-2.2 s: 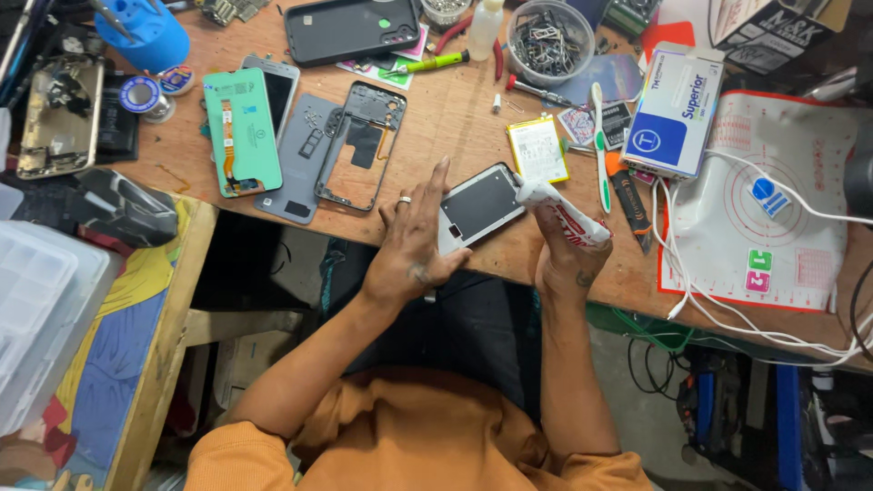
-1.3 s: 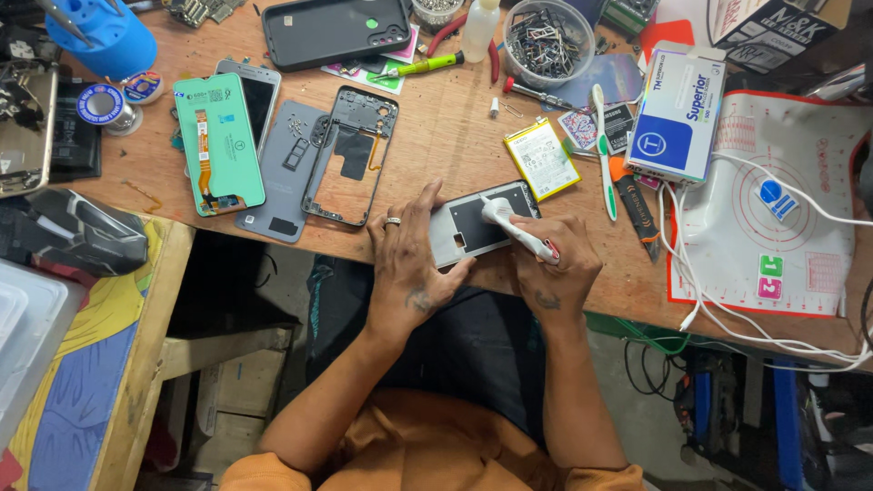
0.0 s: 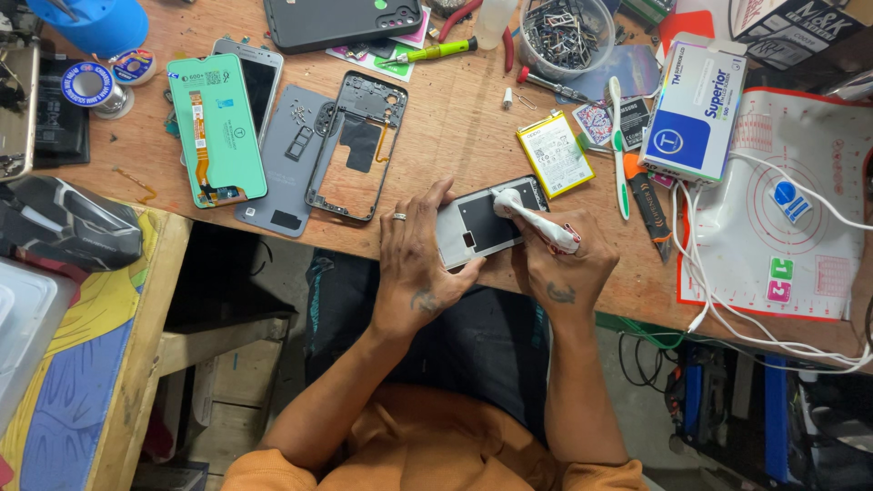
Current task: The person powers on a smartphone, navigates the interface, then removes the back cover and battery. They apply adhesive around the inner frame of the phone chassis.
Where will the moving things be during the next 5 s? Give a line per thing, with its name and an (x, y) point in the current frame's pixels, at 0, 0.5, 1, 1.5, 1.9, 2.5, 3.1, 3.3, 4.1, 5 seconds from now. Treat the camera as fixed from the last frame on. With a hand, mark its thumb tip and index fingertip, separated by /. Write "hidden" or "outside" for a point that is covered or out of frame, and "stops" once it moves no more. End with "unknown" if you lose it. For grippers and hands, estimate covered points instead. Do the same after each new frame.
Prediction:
white and red adhesive tube: (536, 222) (538, 222) (542, 221) (540, 222) (544, 220) (548, 218) (552, 218) (558, 217) (573, 218) (551, 237)
left hand: (481, 265)/(448, 177) (481, 263)/(447, 178) (481, 265)/(446, 176) (480, 264)/(447, 177) (481, 264)/(448, 178) (479, 265)/(446, 177) (480, 263)/(445, 177) (480, 264)/(444, 177) (477, 262)/(444, 174) (459, 271)/(414, 177)
right hand: (520, 215)/(533, 213) (524, 216)/(539, 219) (524, 215)/(545, 221) (523, 215)/(540, 219) (527, 214)/(547, 222) (530, 209)/(551, 222) (533, 211)/(553, 222) (538, 210)/(560, 226) (549, 210)/(565, 210) (526, 227)/(538, 226)

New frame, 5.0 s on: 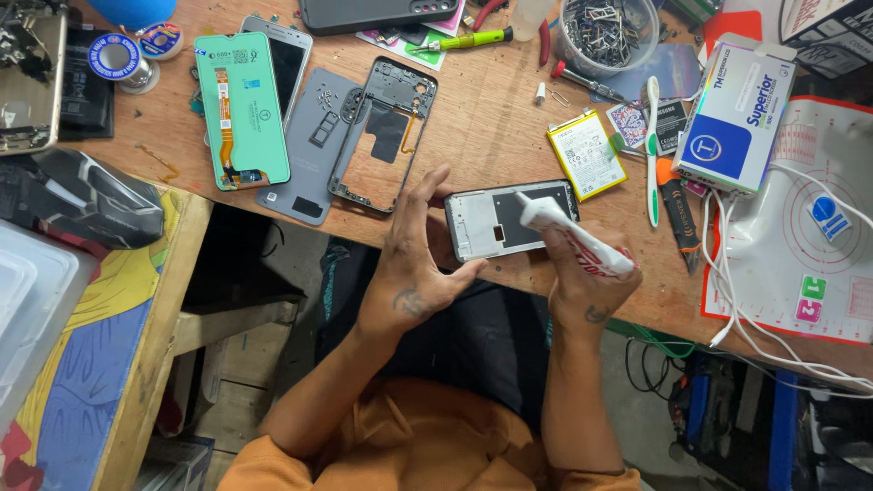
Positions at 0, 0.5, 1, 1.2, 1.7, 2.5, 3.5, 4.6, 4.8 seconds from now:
silver and black phone chassis: (510, 220) (514, 213) (514, 215) (517, 223) (520, 215) (524, 217) stops
white and red adhesive tube: (576, 237) (532, 230) (533, 227) (554, 231) (549, 235) (549, 233) (547, 238) (556, 232) (560, 229)
left hand: (480, 267)/(440, 169) (487, 260)/(421, 161) (487, 260)/(451, 185) (465, 210)/(455, 191) (448, 187)/(444, 202) (457, 193)/(449, 207) (460, 204)/(447, 212) (429, 191)/(434, 213) (432, 189)/(439, 210)
right hand: (551, 226)/(563, 225) (506, 231)/(520, 227) (508, 226)/(520, 219) (526, 224)/(543, 224) (521, 226)/(542, 230) (524, 225)/(540, 226) (521, 231)/(535, 233) (531, 229)/(547, 230) (534, 227)/(551, 229)

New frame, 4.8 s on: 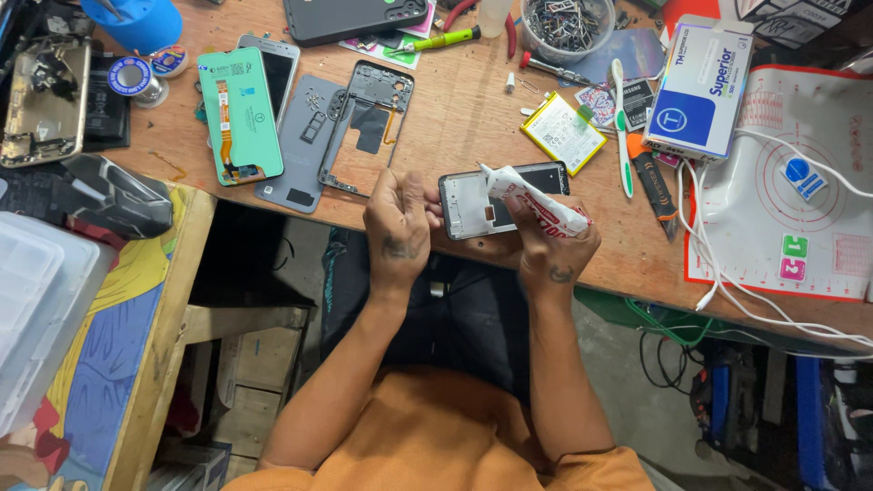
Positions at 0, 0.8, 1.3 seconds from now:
white and red adhesive tube: (536, 202) (538, 211) (498, 205)
left hand: (416, 173)/(425, 192) (476, 250)/(447, 173) (476, 246)/(445, 174)
right hand: (512, 202)/(529, 203) (515, 207)/(531, 210) (477, 204)/(487, 199)

